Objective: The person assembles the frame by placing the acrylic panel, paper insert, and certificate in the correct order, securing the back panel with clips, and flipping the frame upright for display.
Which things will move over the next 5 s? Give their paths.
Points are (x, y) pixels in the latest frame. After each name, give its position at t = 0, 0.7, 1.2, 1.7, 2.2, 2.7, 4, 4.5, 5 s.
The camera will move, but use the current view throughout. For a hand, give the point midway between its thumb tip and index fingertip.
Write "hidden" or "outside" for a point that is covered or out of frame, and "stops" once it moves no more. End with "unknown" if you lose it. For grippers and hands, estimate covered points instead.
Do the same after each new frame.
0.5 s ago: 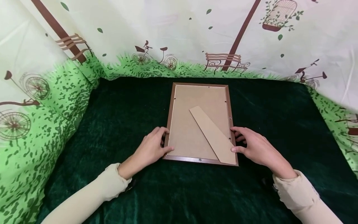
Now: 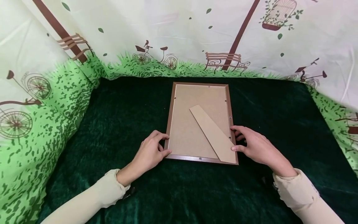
left hand: (172, 146) (172, 146) (173, 145) (175, 140) (181, 140) (195, 151) stops
right hand: (235, 138) (235, 138) (235, 138) (217, 144) (194, 149) (217, 143) (227, 138) stops

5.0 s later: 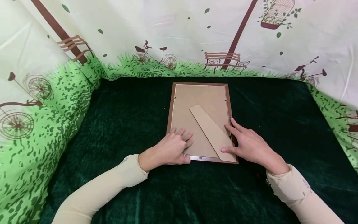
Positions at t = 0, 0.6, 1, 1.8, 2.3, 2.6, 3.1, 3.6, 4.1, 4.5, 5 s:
left hand: (194, 150) (195, 150) (194, 149) (193, 149) (192, 146) (194, 148) (194, 149) (193, 150) (187, 134) (171, 116) (173, 119)

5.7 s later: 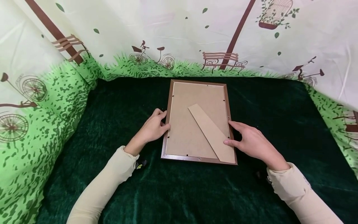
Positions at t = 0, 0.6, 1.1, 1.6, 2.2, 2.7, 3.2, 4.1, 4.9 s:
brown wooden picture frame: (199, 120) (200, 119) (200, 117) (202, 117) (201, 108) (194, 95) (185, 90) (196, 92) (192, 89)
left hand: (170, 117) (172, 117) (173, 115) (174, 116) (176, 103) (179, 81) (175, 71) (179, 83) (137, 76)
right hand: (230, 131) (229, 130) (220, 136) (227, 130) (232, 125) (237, 117) (226, 117) (193, 131) (255, 85)

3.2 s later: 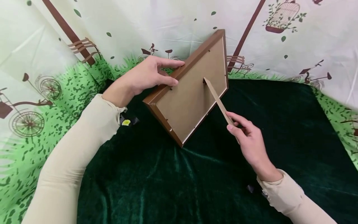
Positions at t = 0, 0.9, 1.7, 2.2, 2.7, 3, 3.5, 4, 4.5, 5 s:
brown wooden picture frame: (193, 91) (203, 93) (200, 91) (200, 90) (201, 90) (202, 90) (204, 90) (202, 90) (203, 92) (199, 94)
left hand: (184, 72) (187, 84) (148, 77) (144, 77) (141, 75) (143, 75) (149, 71) (149, 64) (158, 56) (163, 52)
right hand: (232, 118) (199, 131) (261, 87) (264, 83) (266, 86) (273, 80) (272, 84) (267, 99) (259, 111) (244, 124)

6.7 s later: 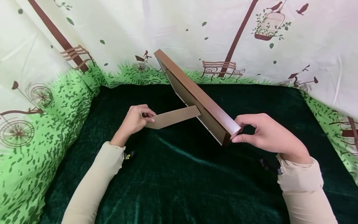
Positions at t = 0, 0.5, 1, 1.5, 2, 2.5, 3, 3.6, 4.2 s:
brown wooden picture frame: (196, 100) (193, 97) (191, 99) (192, 100) (190, 99) (189, 102) (189, 105) (189, 106) (187, 101)
left hand: (157, 118) (157, 110) (156, 107) (175, 85) (188, 93) (183, 90) (180, 89) (179, 135) (175, 126)
right hand: (239, 138) (222, 143) (213, 146) (216, 149) (213, 148) (197, 154) (192, 141) (210, 78) (213, 72)

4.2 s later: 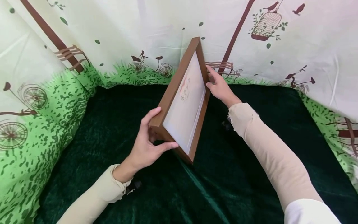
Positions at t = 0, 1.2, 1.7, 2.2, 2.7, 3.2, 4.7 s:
brown wooden picture frame: (183, 101) (184, 100) (179, 104) (185, 89) (190, 87) (193, 95) (194, 95)
left hand: (171, 127) (133, 95) (124, 97) (130, 77) (140, 70) (141, 77) (146, 103)
right hand: (210, 72) (236, 96) (234, 102) (239, 92) (241, 92) (245, 100) (244, 105)

